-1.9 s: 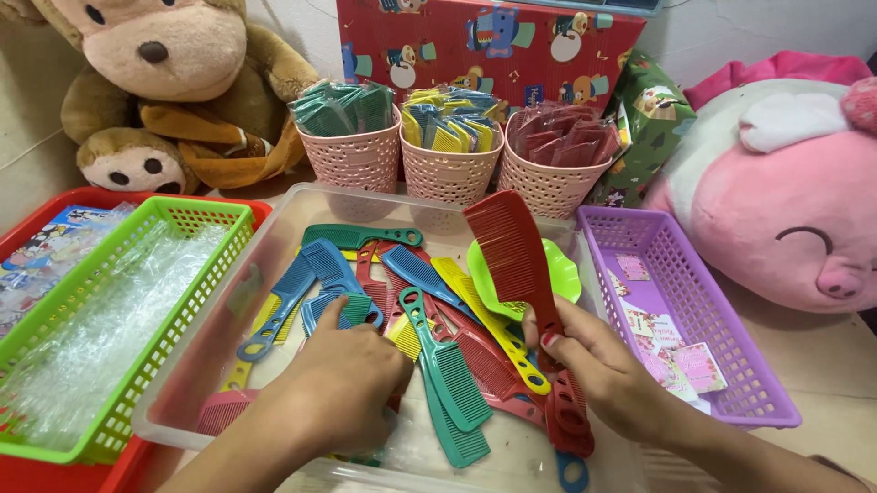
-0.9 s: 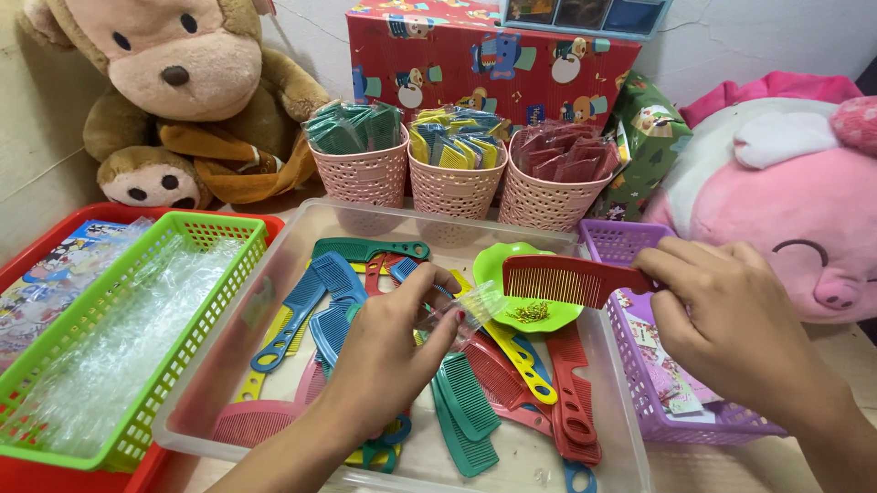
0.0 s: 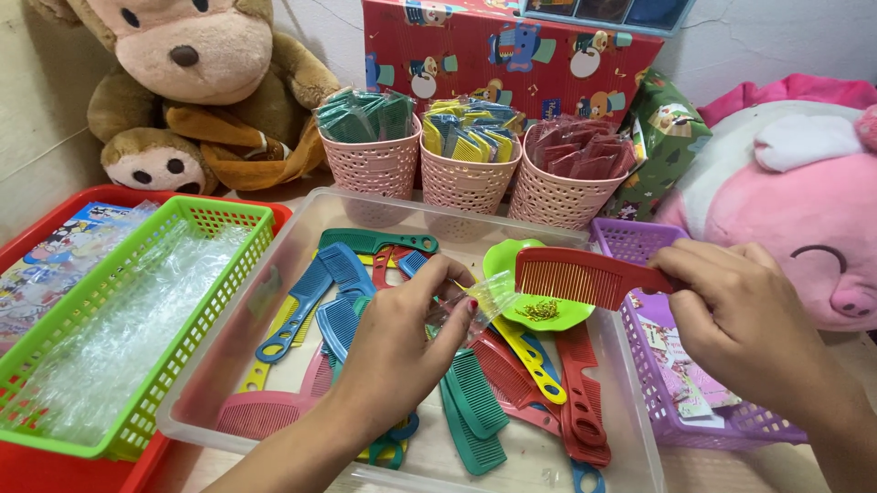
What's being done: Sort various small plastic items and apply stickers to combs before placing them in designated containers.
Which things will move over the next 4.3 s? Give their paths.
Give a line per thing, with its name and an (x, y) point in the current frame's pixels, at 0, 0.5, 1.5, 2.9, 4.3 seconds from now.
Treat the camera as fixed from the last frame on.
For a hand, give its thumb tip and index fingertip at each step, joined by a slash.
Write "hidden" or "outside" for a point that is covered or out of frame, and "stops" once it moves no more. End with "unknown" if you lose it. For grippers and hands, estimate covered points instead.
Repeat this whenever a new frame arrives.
red plastic comb: (603, 277) (603, 279) (611, 283) (603, 313) (603, 337)
clear plastic sleeve: (486, 300) (488, 307) (495, 311) (498, 357) (504, 367)
left hand: (469, 306)/(472, 294) (477, 310)/(476, 301) (489, 328)/(486, 296) (507, 344)/(512, 345) (508, 390)/(510, 354)
right hand: (688, 296)/(660, 288) (686, 289)/(661, 291) (697, 276)/(657, 276) (688, 286)/(647, 288) (677, 302)/(649, 317)

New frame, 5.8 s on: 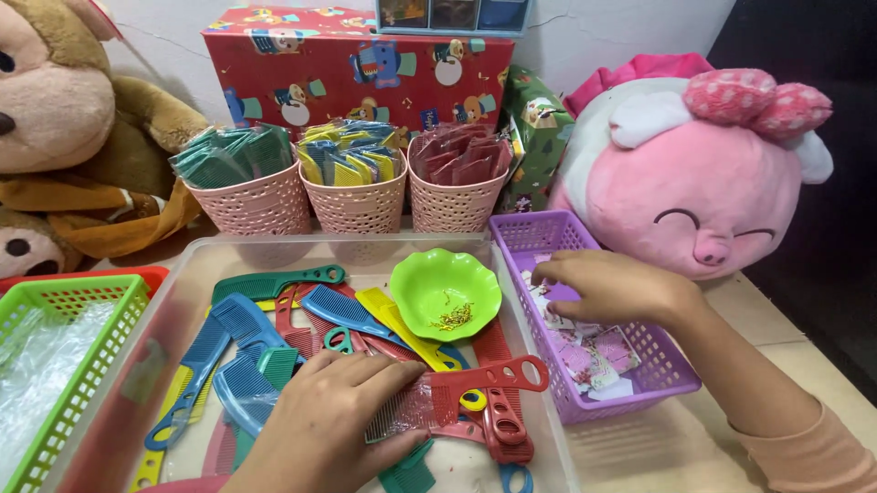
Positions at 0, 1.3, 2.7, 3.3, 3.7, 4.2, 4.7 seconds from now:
red plastic comb: (452, 393) (400, 342) (418, 329) (400, 322) (386, 313) (364, 369) (311, 442)
clear plastic sleeve: (408, 408) (378, 366) (368, 384) (366, 357) (358, 347) (374, 366) (407, 418)
small floral thank-you label: hidden (433, 335) (393, 362) (368, 350) (349, 350) hidden hidden
left hand: (423, 435)/(421, 373) (404, 380)/(386, 330) (407, 387)/(385, 354) (394, 365)/(373, 316) (387, 356)/(362, 304) (407, 374)/(393, 327) (431, 411)/(426, 326)
right hand: (553, 311)/(538, 287) (448, 348)/(437, 316) (450, 370)/(423, 350) (483, 341)/(476, 276) (460, 359)/(473, 243) (438, 404)/(416, 340) (415, 442)/(385, 410)

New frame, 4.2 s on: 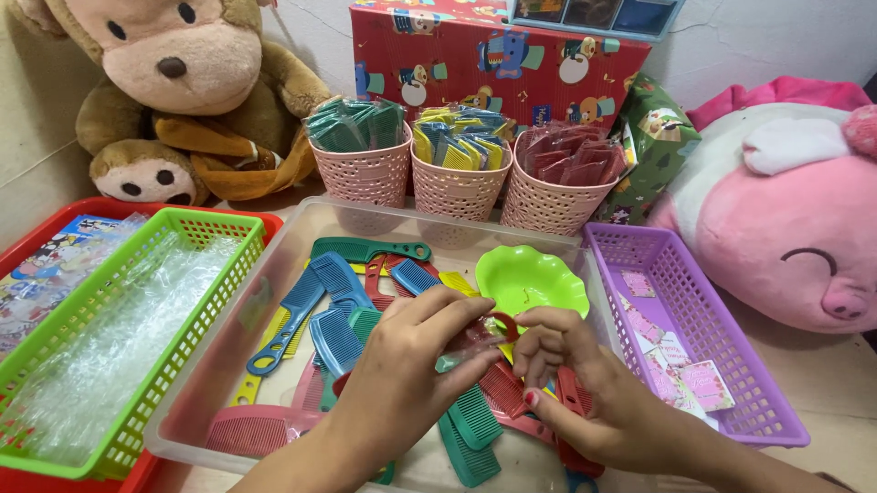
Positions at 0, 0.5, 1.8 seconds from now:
red plastic comb: (459, 342) (406, 398) (368, 463)
clear plastic sleeve: (469, 342) (499, 399) (428, 470)
left hand: (500, 357)/(494, 309) (520, 397)/(530, 314) (434, 462)/(426, 436)
right hand: (522, 394)/(513, 326) (507, 422)/(479, 385) (512, 419)/(479, 386)

